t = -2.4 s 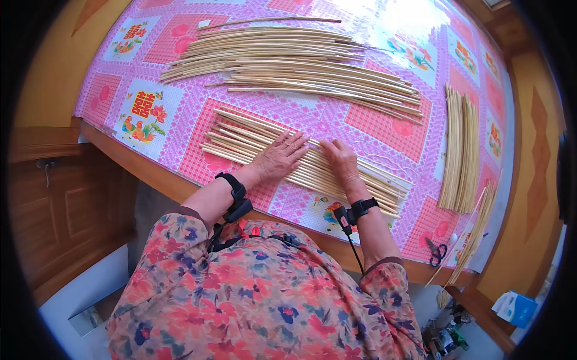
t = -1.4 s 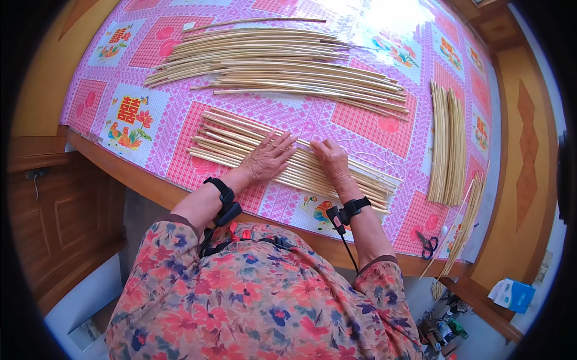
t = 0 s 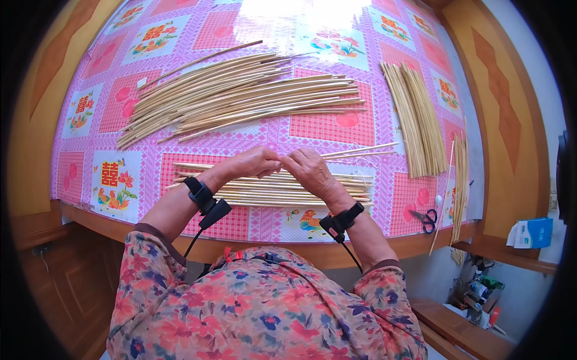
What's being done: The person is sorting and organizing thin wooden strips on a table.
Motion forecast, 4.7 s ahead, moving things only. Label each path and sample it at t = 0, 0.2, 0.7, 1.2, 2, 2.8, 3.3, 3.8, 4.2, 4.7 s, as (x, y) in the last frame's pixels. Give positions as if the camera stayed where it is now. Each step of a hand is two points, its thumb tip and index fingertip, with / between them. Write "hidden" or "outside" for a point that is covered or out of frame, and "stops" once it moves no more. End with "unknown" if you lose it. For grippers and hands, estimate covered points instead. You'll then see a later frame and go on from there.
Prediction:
pair of thin wooden strips: (281, 162) (261, 148) (262, 146) (272, 163) (278, 195) (275, 194) (280, 199) (278, 202) (278, 207) (275, 208)
thin white string: (347, 165) (347, 165) (324, 156) (323, 169) (323, 195) (331, 198) (333, 204) (322, 207) (319, 217) (315, 218)
left hand: (283, 162)/(277, 170) (267, 146)/(266, 156) (264, 143)/(265, 154) (273, 160)/(277, 170) (278, 191)/(284, 200) (273, 191)/(280, 200) (277, 200)/(282, 209) (275, 203)/(280, 212) (275, 210)/(280, 220) (273, 211)/(276, 221)
right hand: (291, 164)/(285, 157) (305, 164)/(300, 156) (313, 146)/(312, 146) (334, 157)/(334, 158) (295, 204)/(289, 195) (298, 210)/(285, 196) (295, 215)/(289, 203) (294, 217)/(286, 206) (294, 222)/(287, 213) (288, 218)/(282, 212)

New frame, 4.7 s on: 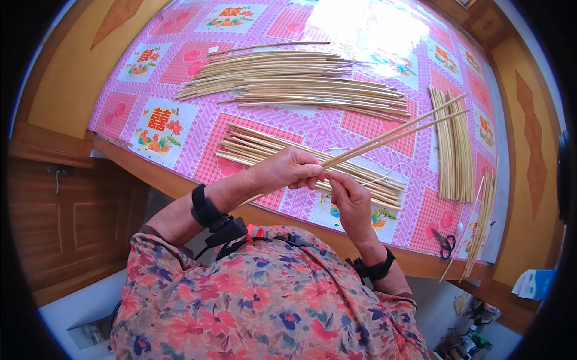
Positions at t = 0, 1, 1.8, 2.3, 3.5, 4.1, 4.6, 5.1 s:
pair of thin wooden strips: (324, 166) (325, 165) (327, 164) (326, 162) (328, 154) (316, 137) (318, 135) (316, 131)
thin white string: (359, 177) (361, 174) (364, 176) (367, 172) (366, 169) (324, 152) (334, 145) (340, 160)
left hand: (322, 166)/(321, 178) (323, 167)/(321, 182) (326, 166)/(320, 178) (325, 166)/(316, 179) (324, 159)/(317, 163) (317, 139)/(309, 142) (326, 136)/(317, 135) (319, 135)/(308, 138)
right hand: (332, 179)/(327, 173) (334, 175)/(332, 168) (337, 175)/(333, 174) (333, 166)/(327, 167) (330, 151)/(325, 147) (331, 137)/(325, 134) (327, 127)/(333, 129) (351, 111)/(354, 112)

